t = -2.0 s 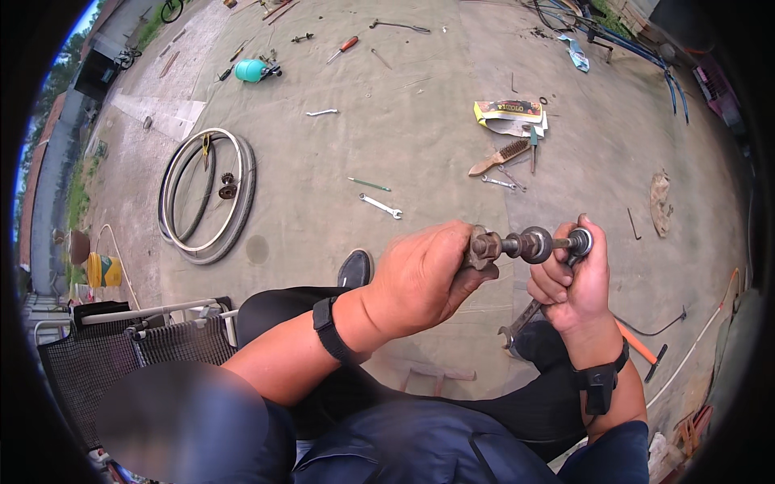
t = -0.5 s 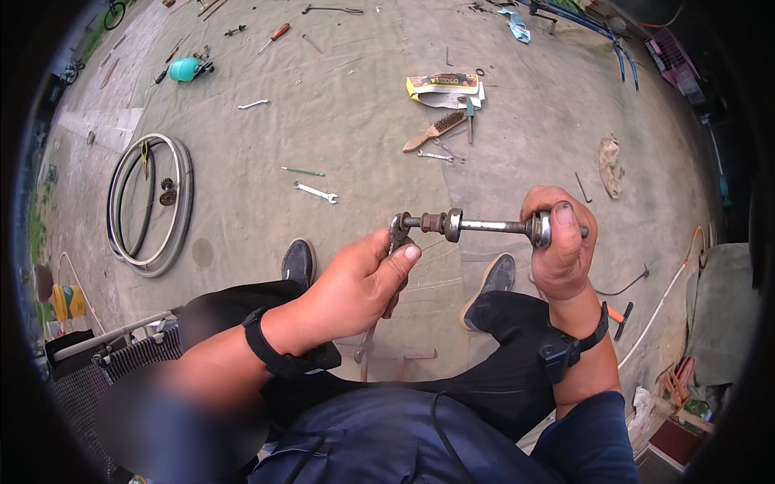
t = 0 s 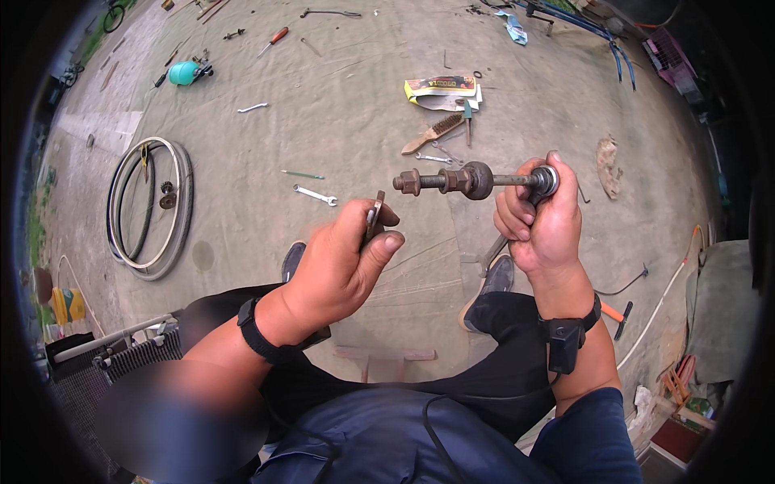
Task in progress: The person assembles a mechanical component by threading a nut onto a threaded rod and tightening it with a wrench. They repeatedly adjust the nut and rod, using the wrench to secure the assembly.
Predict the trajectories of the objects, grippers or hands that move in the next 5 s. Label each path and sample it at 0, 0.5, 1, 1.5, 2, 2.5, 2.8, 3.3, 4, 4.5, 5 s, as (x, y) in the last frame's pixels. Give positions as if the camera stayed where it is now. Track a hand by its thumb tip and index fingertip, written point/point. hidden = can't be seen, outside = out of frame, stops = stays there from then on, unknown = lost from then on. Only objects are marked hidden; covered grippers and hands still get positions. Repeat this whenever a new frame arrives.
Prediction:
threaded axle rod with nuts and cones: (494, 180) (493, 211) (476, 235) (476, 214) (437, 312) (454, 219) (472, 181) (456, 242) (452, 282) (468, 171) (483, 179)
dark open-end wrench: (373, 223) (378, 290) (390, 284) (391, 282) (374, 301) (380, 235) (400, 232) (377, 241) (382, 262) (402, 233) (402, 211)
silver open-end wrench: (498, 247) (496, 252) (493, 257) (491, 262) (515, 234) (564, 221) (503, 238) (569, 213) (534, 224) (508, 232) (590, 206)
left hand: (399, 243)/(388, 220) (408, 236)/(423, 260) (413, 246)/(422, 252) (434, 287)/(415, 259) (369, 289)/(365, 284) (389, 243)/(368, 241) (434, 234)/(431, 243) (365, 237)/(355, 235) (384, 233)/(382, 230) (436, 265)/(437, 270) (387, 231)/(376, 225)
right hand: (552, 154)/(524, 188) (573, 188)/(537, 205) (538, 231)/(522, 230) (548, 170)/(520, 209) (445, 283)/(473, 290) (468, 206)/(483, 217) (553, 149)/(516, 182) (471, 208)/(487, 227) (471, 215)/(480, 243) (536, 137)/(508, 173) (503, 166)/(515, 186)

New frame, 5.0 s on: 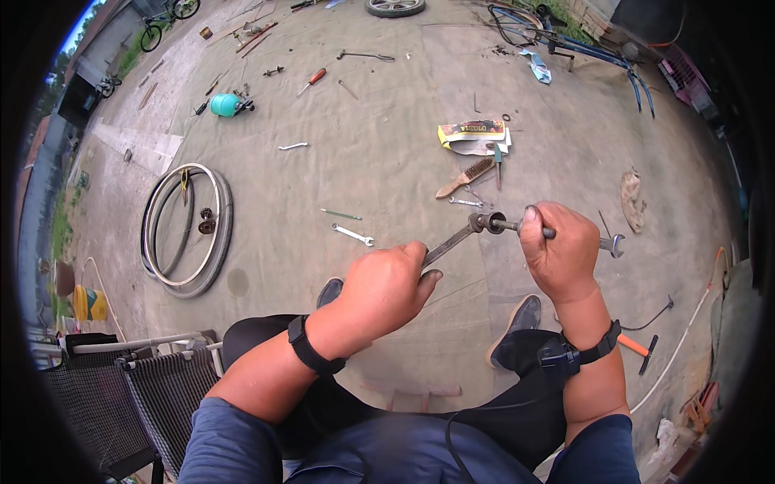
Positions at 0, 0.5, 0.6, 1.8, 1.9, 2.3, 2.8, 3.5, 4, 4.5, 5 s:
threaded axle rod with nuts and cones: (509, 225) (478, 300) (492, 269) (526, 228) (522, 235) (534, 231) (492, 303) (506, 288) (514, 215) (505, 244) (498, 295)
dark open-end wrench: (436, 253) (410, 285) (421, 282) (426, 286) (424, 288) (455, 287) (438, 311) (444, 301) (457, 262) (442, 262) (436, 289)
silver open-end wrench: (603, 244) (568, 256) (585, 248) (570, 311) (567, 310) (539, 259) (580, 253) hidden hidden (599, 248) (563, 265)
left hand: (422, 271)/(412, 265) (410, 254)/(412, 248) (401, 249)/(397, 246) (431, 258)/(451, 293) (431, 259)/(452, 294) (465, 295)/(466, 305) (422, 304)/(417, 300) (441, 284)/(440, 283) (463, 290)/(452, 292) (426, 276)/(417, 276) (433, 264)/(419, 257)
right hand: (526, 213)/(537, 230) (483, 265)/(499, 280) (499, 240)/(513, 254) (577, 201)/(557, 220) (573, 209)/(554, 226) (591, 190)/(565, 224) (506, 260)/(526, 278) (541, 216)/(537, 259) (563, 194)/(547, 223) (524, 220)/(536, 239) (522, 228)/(527, 265)

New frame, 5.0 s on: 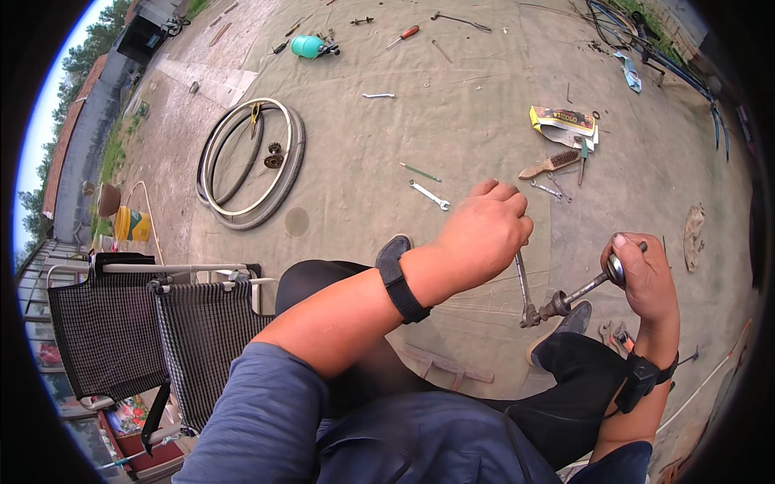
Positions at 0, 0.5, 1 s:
threaded axle rod with nuts and cones: (582, 290) (599, 262) (612, 216)
dark open-end wrench: (521, 269) (534, 276) (537, 246)
silver open-end wrench: (647, 277) (611, 283) hidden
left hand: (524, 242)/(512, 231) (549, 286)/(538, 276) (531, 273)/(519, 276)
right hand: (621, 228)/(614, 267) (649, 211)/(623, 244) (651, 208)/(637, 233)

